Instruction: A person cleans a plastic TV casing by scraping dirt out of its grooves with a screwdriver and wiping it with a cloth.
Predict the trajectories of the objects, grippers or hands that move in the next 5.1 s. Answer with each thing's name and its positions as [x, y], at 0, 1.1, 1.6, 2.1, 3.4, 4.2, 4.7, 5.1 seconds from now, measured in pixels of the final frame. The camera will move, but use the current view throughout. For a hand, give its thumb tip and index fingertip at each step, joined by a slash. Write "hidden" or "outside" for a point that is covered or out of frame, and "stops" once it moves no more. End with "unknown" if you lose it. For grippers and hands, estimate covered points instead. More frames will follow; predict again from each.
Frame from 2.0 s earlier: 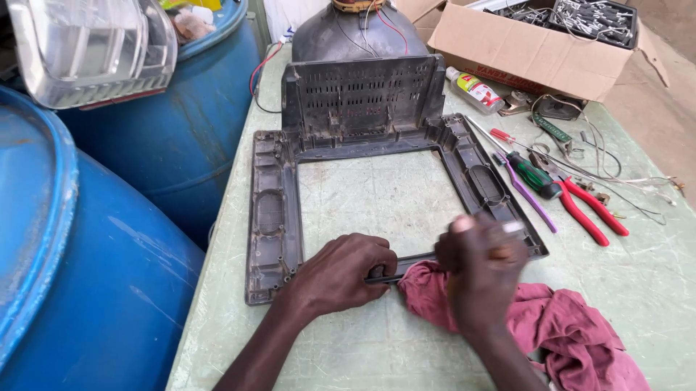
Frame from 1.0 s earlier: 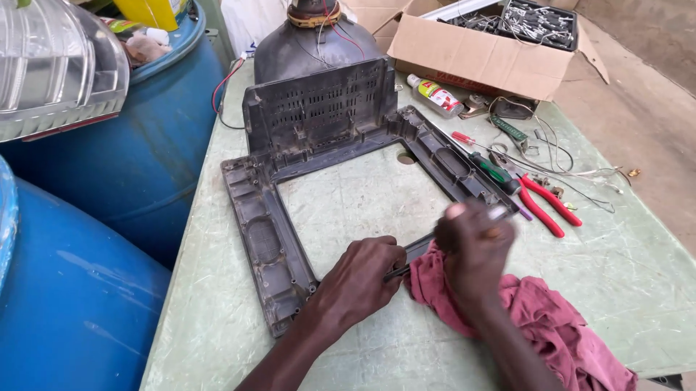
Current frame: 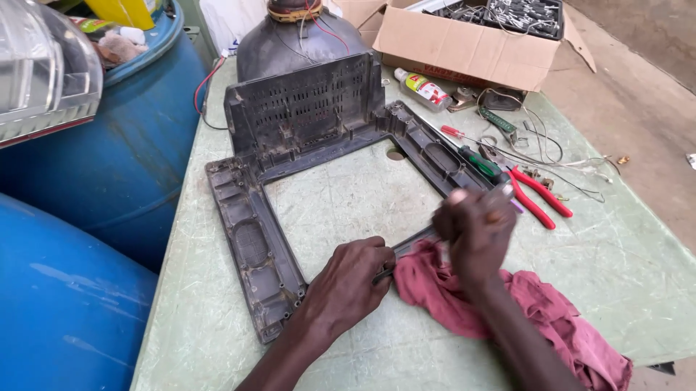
pink cloth: [520, 308] [525, 310] [525, 309] [525, 311] [532, 331] [531, 320] [507, 314] [496, 319]
clear-handled screwdriver: [482, 209] [505, 205] [498, 201] [495, 219] [507, 268] [516, 277] [467, 261] [403, 242]
left hand: [387, 276]/[389, 274] [392, 279]/[390, 279] [390, 279]/[389, 274] [405, 276]/[404, 259] [370, 335]/[398, 342] [369, 277]/[388, 247] [364, 278]/[382, 258] [348, 300]/[344, 284]
right hand: [451, 197]/[456, 231] [471, 191]/[484, 228] [463, 189]/[477, 229] [485, 197]/[490, 234] [504, 250]/[498, 277] [507, 259]/[495, 287] [445, 239]/[452, 273] [372, 229]/[385, 274]

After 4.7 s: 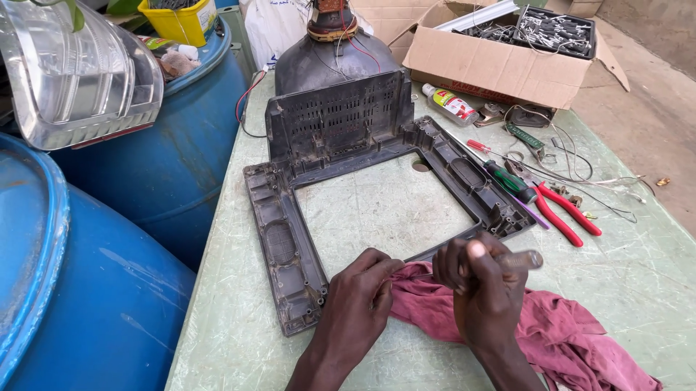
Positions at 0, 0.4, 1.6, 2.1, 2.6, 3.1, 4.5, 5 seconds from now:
pink cloth: [529, 324] [517, 325] [514, 334] [519, 340] [520, 333] [519, 330] [532, 332] [533, 334]
clear-handled screwdriver: [489, 268] [428, 247] [422, 255] [399, 285] [414, 262] [449, 240] [477, 220] [508, 229]
left hand: [388, 282]/[406, 264] [370, 302]/[368, 287] [362, 301]/[373, 291] [366, 300]/[373, 300] [366, 302]/[376, 294] [368, 302]/[379, 289] stops
right hand: [468, 246]/[475, 279] [398, 234]/[409, 277] [394, 240]/[414, 273] [378, 257]/[395, 296] [389, 244]/[401, 287] [423, 231]/[445, 260] [442, 210]/[448, 249] [501, 203]/[504, 242]

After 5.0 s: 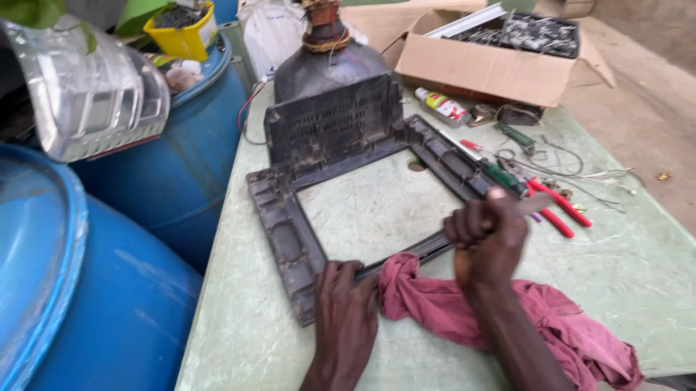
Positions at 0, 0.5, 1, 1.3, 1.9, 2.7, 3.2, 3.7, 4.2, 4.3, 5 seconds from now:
pink cloth: [520, 315] [515, 323] [484, 329] [483, 330] [488, 325] [472, 323] [473, 327] stops
clear-handled screwdriver: [495, 218] [521, 249] [536, 268] [501, 282] [462, 262] [416, 228] [415, 235] [396, 238] [434, 241] [440, 235] [408, 237]
left hand: [370, 290]/[380, 282] [407, 270]/[395, 266] [375, 314]/[365, 308] [382, 269]/[375, 272] [365, 284]/[359, 280] [346, 307]/[352, 277] [340, 314]/[354, 288] stops
right hand: [487, 194]/[491, 231] [525, 221]/[522, 255] [532, 249]/[531, 279] [497, 267]/[490, 293] [448, 242]/[452, 273] [390, 218]/[403, 260] [389, 226]/[399, 267] [369, 227]/[387, 265] [412, 221]/[427, 257] [416, 217]/[433, 252] [388, 221]/[405, 256]

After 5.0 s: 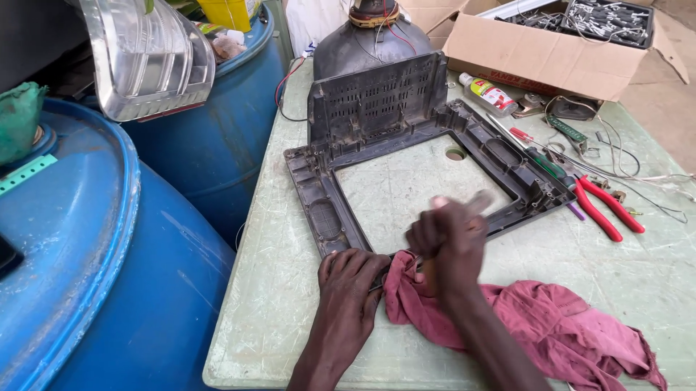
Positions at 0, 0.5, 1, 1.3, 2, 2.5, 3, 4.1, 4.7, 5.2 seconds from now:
clear-handled screwdriver: [456, 222] [527, 226] [487, 222] [464, 222] [460, 229] [453, 232] [454, 242] [572, 234] [570, 287] [511, 294]
left hand: [375, 292]/[393, 266] [379, 289]/[394, 266] [381, 291]/[394, 268] [379, 293]/[393, 269] [379, 291]/[393, 267] [378, 290]/[392, 265] [378, 291]/[392, 264] [403, 286]/[398, 257] [436, 317]/[437, 319] [418, 318]/[418, 306]
right hand: [435, 203]/[450, 240] [516, 195]/[520, 242] [457, 204]/[455, 246] [439, 207]/[447, 247] [427, 214]/[440, 260] [429, 210]/[437, 254] [428, 217]/[432, 261] [575, 199]/[565, 244] [547, 257]/[552, 295] [453, 293]/[475, 310]

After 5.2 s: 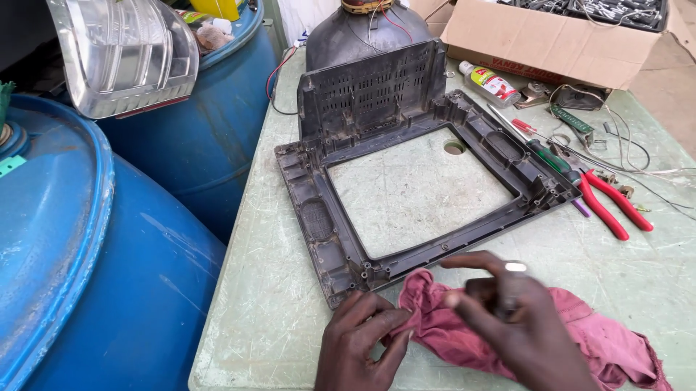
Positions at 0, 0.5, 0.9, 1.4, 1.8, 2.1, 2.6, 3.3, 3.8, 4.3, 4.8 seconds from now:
black plastic TV casing: [386, 142] [388, 141] [382, 155] [380, 156] [374, 157] [372, 158] [370, 159] stops
pink cloth: [533, 331] [526, 335] [526, 335] [526, 335] [519, 341] [527, 333] [529, 338] [525, 337] [518, 343] [531, 337] [541, 334]
clear-handled screwdriver: [509, 299] [541, 253] [539, 260] [601, 299] [534, 311] [478, 320] [468, 313] [457, 302] [535, 333] [508, 344] [488, 316]
left hand: [411, 325]/[411, 312] [350, 309]/[350, 285] [365, 332]/[359, 313] [403, 340]/[385, 317] [382, 311]/[379, 315] [381, 312]/[376, 315] [384, 323]/[378, 317] [385, 324]/[379, 320] [389, 320]/[392, 315] [379, 315]/[379, 307] [387, 327]/[375, 300]
right hand: [447, 298]/[471, 316] [509, 235]/[498, 220] [506, 237]/[494, 236] [627, 258]/[562, 274] [540, 297]/[502, 308] [457, 308]/[437, 326] [437, 278]/[454, 324] [413, 277]/[442, 317] [542, 304]/[535, 351] [502, 321]/[499, 360] [479, 281]/[479, 330]

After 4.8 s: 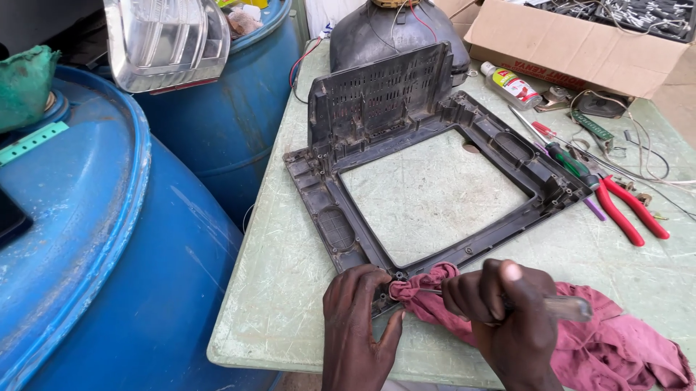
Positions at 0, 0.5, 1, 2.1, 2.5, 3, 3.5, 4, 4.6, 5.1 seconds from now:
pink cloth: [557, 326] [553, 333] [553, 333] [551, 336] [548, 340] [555, 339] [556, 340] [556, 335] [556, 330] [551, 332]
clear-handled screwdriver: [510, 301] [502, 300] [485, 304] [486, 301] [494, 311] [508, 308] [507, 308] [498, 300] [494, 286] [498, 297]
left hand: [403, 310]/[394, 283] [402, 305]/[397, 269] stops
right hand: [504, 267]/[499, 315] [484, 268]/[486, 309] [470, 272]/[476, 314] [473, 266]/[477, 309] [487, 278]/[484, 316] [504, 278]/[501, 316] [500, 277]/[499, 318] [487, 268]/[492, 310] [485, 255]/[492, 298] [485, 265]/[496, 305]

